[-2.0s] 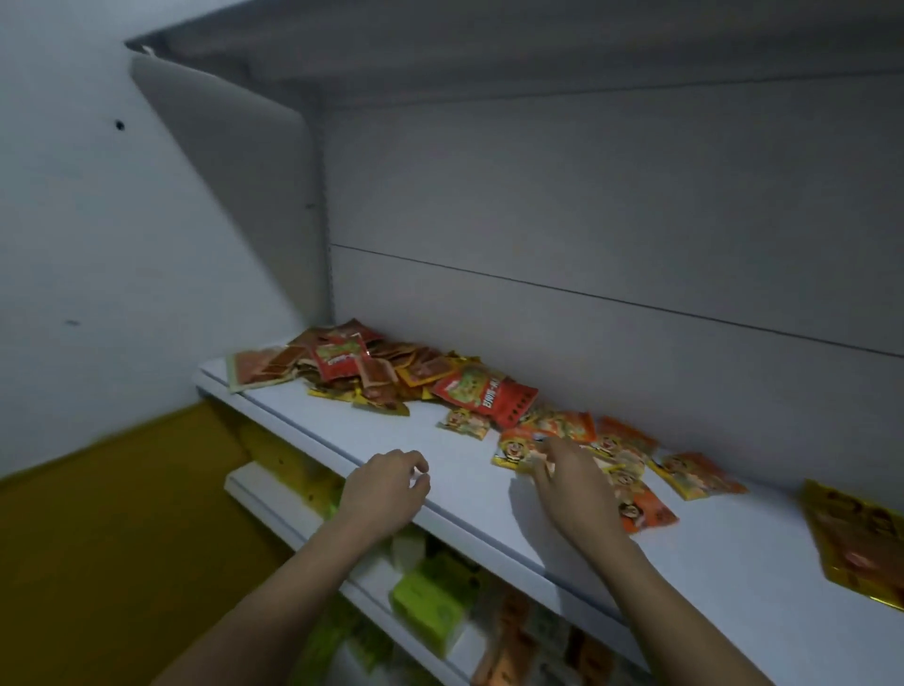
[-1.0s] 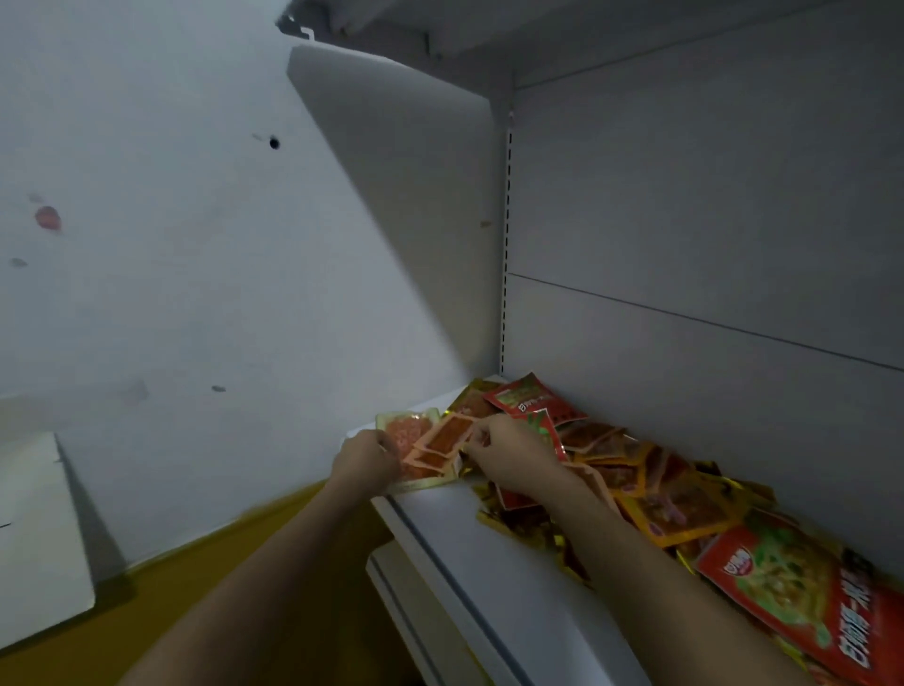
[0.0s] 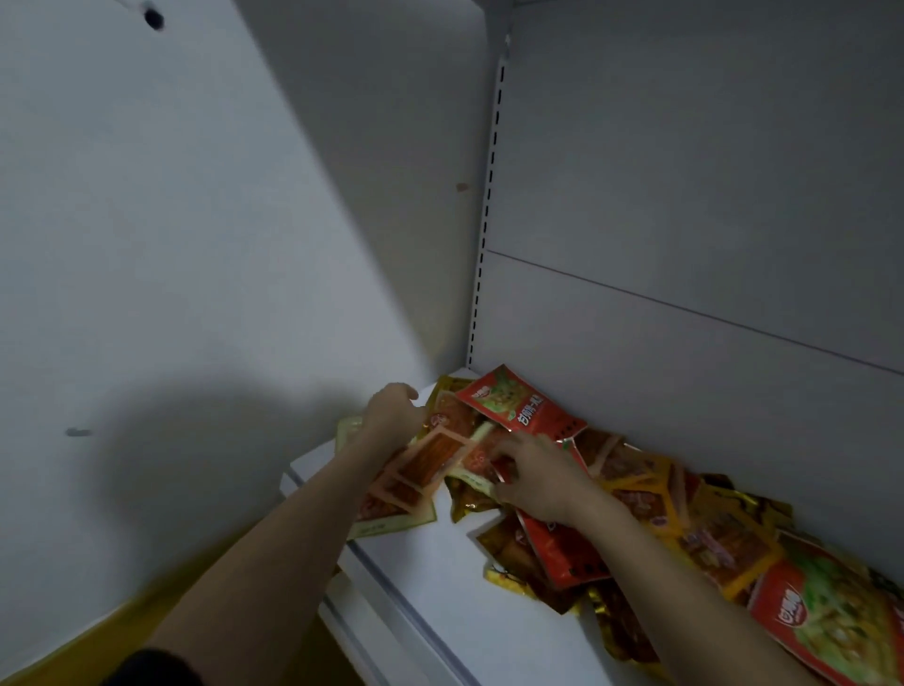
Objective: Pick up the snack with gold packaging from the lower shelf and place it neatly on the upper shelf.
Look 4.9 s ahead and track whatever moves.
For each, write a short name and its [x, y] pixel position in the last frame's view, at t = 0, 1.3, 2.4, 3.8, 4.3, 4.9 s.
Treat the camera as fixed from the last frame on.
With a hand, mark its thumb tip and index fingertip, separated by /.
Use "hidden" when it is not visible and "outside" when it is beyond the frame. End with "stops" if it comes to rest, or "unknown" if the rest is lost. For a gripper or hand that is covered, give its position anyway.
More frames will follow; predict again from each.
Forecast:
gold foil snack packet: [449, 407] [404, 389] [418, 377] [378, 423] [410, 436] outside
gold foil snack packet: [470, 495] [494, 448] [473, 413] [435, 460] [444, 450] outside
gold foil snack packet: hidden hidden hidden hidden [497, 505] outside
left hand: [426, 410]/[413, 401] [390, 401]/[396, 357] [458, 425]/[463, 412] [423, 474]/[440, 472] [467, 502]/[477, 502] outside
right hand: [489, 483]/[488, 455] [504, 385]/[495, 385] [514, 428]/[525, 387] [542, 519]/[535, 509] [455, 591]/[461, 562] outside

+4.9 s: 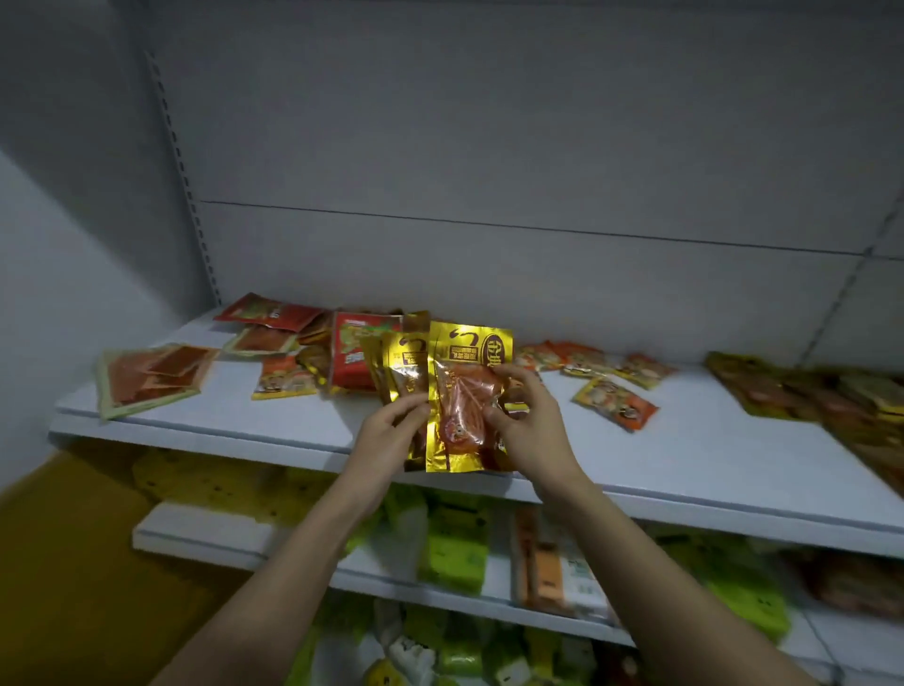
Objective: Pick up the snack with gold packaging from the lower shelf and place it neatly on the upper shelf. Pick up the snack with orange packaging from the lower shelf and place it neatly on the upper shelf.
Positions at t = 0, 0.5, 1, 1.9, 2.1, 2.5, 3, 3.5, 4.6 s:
gold foil snack packet: [377, 365] [660, 393] [707, 350] outside outside outside [843, 355] [828, 372] [899, 383]
gold foil snack packet: [408, 376] [665, 406] [751, 379] [837, 411] outside [902, 386] [851, 385] [847, 385] hidden
gold foil snack packet: [470, 397] [735, 449] [836, 464] [890, 467] stops
left hand: [424, 404]/[433, 392] [670, 441]/[688, 427] [740, 392]/[754, 382] [822, 435]/[834, 416] [889, 435]/[875, 397] [873, 394]/[847, 356] [798, 377]/[786, 350] [792, 386]/[777, 366] [620, 406]/[588, 425]
right hand: [490, 404]/[490, 367] [732, 451]/[743, 420] [834, 443]/[852, 417] outside/[892, 406] outside outside [870, 379]/[845, 382] [843, 393]/[827, 382] [654, 399]/[671, 409]

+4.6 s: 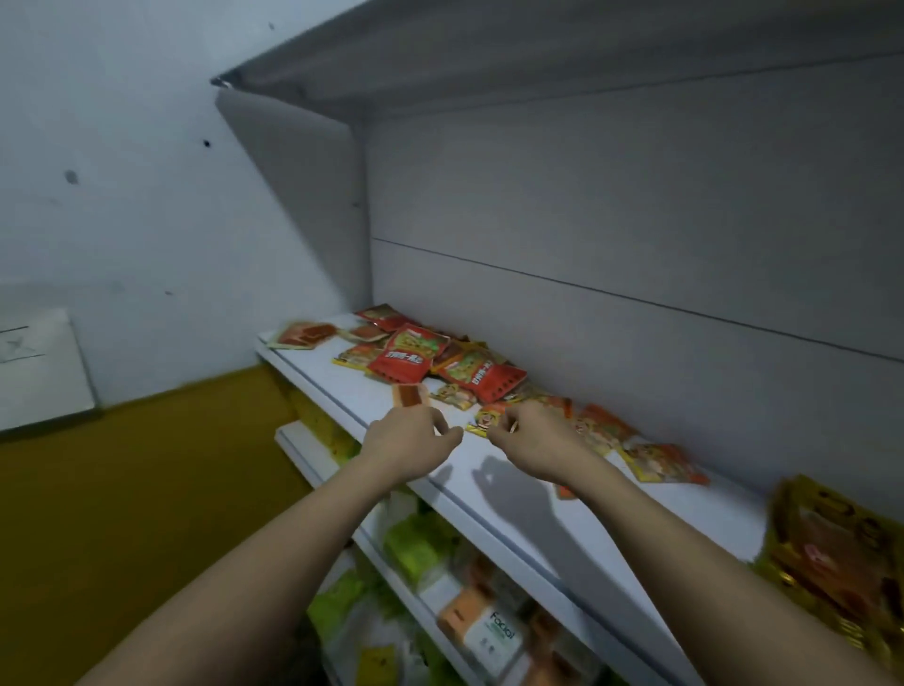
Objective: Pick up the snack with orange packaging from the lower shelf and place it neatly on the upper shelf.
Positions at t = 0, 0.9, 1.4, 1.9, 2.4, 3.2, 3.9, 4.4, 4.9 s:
small orange snack-stick packet: [410, 396] [410, 396] [404, 399] [346, 350] [279, 315] [277, 308] [267, 305] [267, 291] [327, 296]
small orange snack-stick packet: [319, 332] [319, 332] [319, 332] [319, 332] [319, 332] [304, 305] [282, 309] [283, 296] [333, 298]
small orange snack-stick packet: hidden [303, 338] [303, 338] [303, 338] [303, 338] [303, 338] [305, 331] [300, 325] [340, 301]
left hand: [463, 424]/[446, 435] [356, 397]/[363, 397] [379, 375]/[377, 378] [340, 339]/[340, 336] [274, 308]/[272, 304] [276, 295]/[285, 296] [273, 309]/[282, 301] [276, 298]/[285, 292] [339, 303]/[344, 299]
right hand: [491, 428]/[511, 447] [400, 396]/[417, 393] [412, 394]/[411, 390] [352, 350]/[353, 349] [319, 320]/[316, 328] [316, 309]/[314, 299] [303, 335]/[325, 330] [311, 329]/[312, 323] [350, 310]/[351, 306]

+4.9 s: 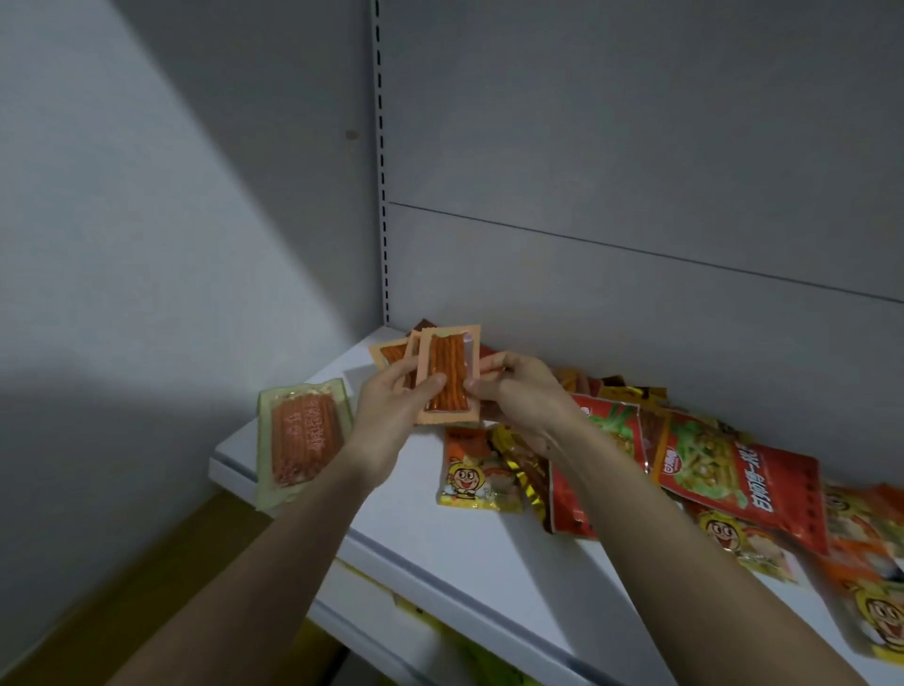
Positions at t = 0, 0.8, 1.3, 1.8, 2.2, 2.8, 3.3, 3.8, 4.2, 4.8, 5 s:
small orange snack-stick packet: [394, 355] [412, 333] [419, 334] [471, 318] [536, 363] outside hidden hidden hidden hidden hidden
small orange snack-stick packet: [417, 361] [435, 338] [441, 337] [493, 322] [556, 371] outside hidden hidden hidden hidden hidden
small orange snack-stick packet: [449, 373] [459, 364] [466, 363] [517, 346] [580, 386] outside hidden hidden hidden hidden hidden
small orange snack-stick packet: [512, 379] [512, 379] [543, 385] [556, 333] [610, 395] outside hidden hidden hidden hidden hidden
left hand: [439, 375]/[445, 362] [445, 364]/[456, 352] [450, 363]/[465, 351] [510, 339]/[519, 328] [578, 406]/[533, 324] outside unknown
right hand: [465, 384]/[466, 375] [532, 364]/[536, 360] [569, 381]/[575, 377] [583, 336]/[576, 321] [599, 397]/[604, 391] outside unknown

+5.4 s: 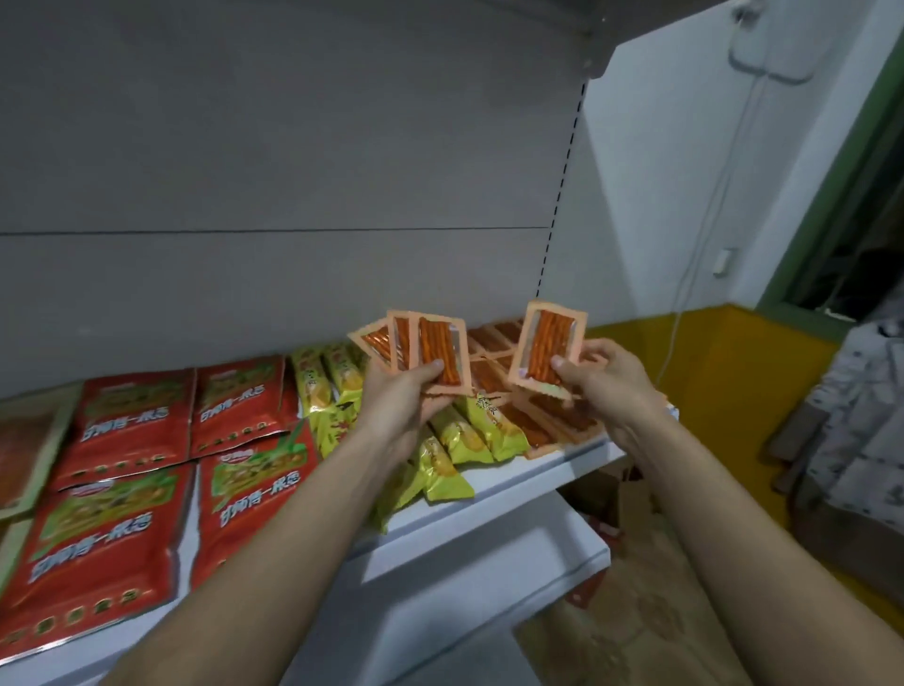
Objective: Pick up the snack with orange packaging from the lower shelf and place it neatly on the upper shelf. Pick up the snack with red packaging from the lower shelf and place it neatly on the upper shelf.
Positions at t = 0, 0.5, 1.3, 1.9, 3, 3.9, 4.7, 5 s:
small orange snack-stick packet: [373, 341] [422, 319] [513, 367] [547, 354] [589, 398] hidden hidden hidden
small orange snack-stick packet: [404, 341] [446, 315] [537, 367] [572, 358] [618, 375] hidden hidden hidden
small orange snack-stick packet: [439, 354] [441, 338] [521, 383] [544, 407] [544, 407] [544, 407] hidden hidden
small orange snack-stick packet: [548, 349] [534, 402] [549, 420] [549, 420] [549, 420] [549, 420] hidden hidden
left hand: [442, 368]/[432, 341] [474, 333]/[467, 319] [540, 372]/[538, 364] [576, 365]/[569, 361] [628, 406]/[590, 369] [236, 456]/[186, 494] unknown
right hand: [551, 361]/[565, 355] [539, 395]/[537, 377] [583, 362]/[585, 335] [583, 340]/[578, 331] [621, 359]/[613, 342] [279, 452]/[287, 456] unknown

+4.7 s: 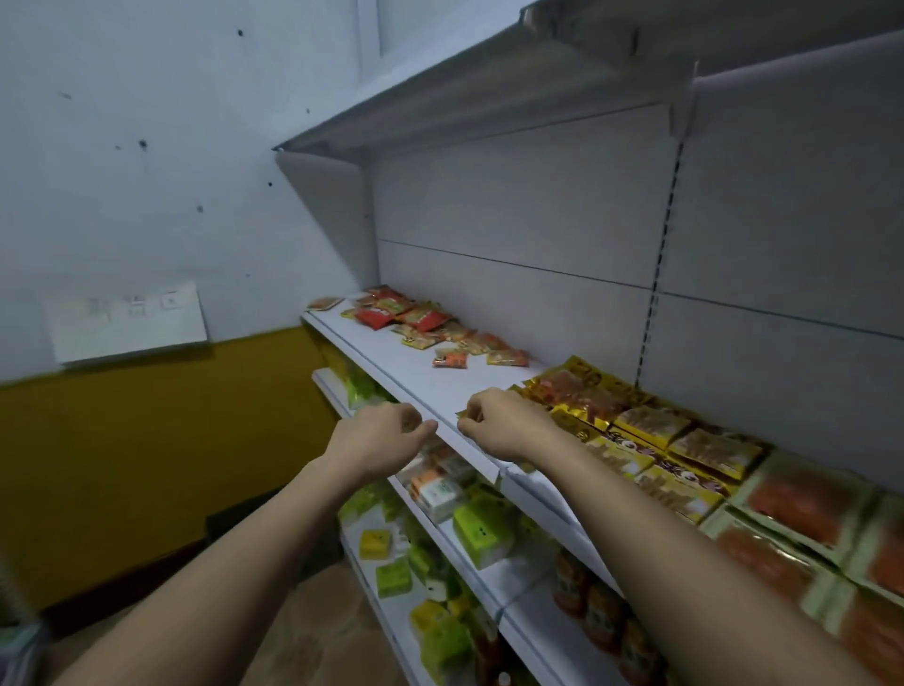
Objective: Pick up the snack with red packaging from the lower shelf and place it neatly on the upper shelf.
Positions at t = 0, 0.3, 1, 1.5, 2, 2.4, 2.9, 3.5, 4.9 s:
red snack pouch with green picture: [373, 317] [373, 317] [373, 317] [373, 317] [376, 307] [373, 292] [376, 302] [373, 296] [342, 266]
red snack pouch with green picture: [425, 318] [425, 318] [425, 318] [425, 318] [425, 318] [425, 318] [422, 317] [425, 301] [344, 266]
left hand: [439, 416]/[422, 422] [396, 362]/[385, 367] [313, 324]/[316, 324] [333, 319]/[338, 319] [357, 313]/[361, 303] [356, 291]/[360, 291] [367, 301]/[372, 297] [363, 295]/[366, 288] [342, 266]/[342, 263]
right hand: [462, 420]/[475, 434] [410, 360]/[420, 371] [331, 324]/[329, 329] [369, 318]/[369, 322] [376, 312]/[384, 304] [376, 303]/[377, 292] [421, 304]/[436, 306] [423, 298]/[437, 286] [374, 269]/[381, 270]

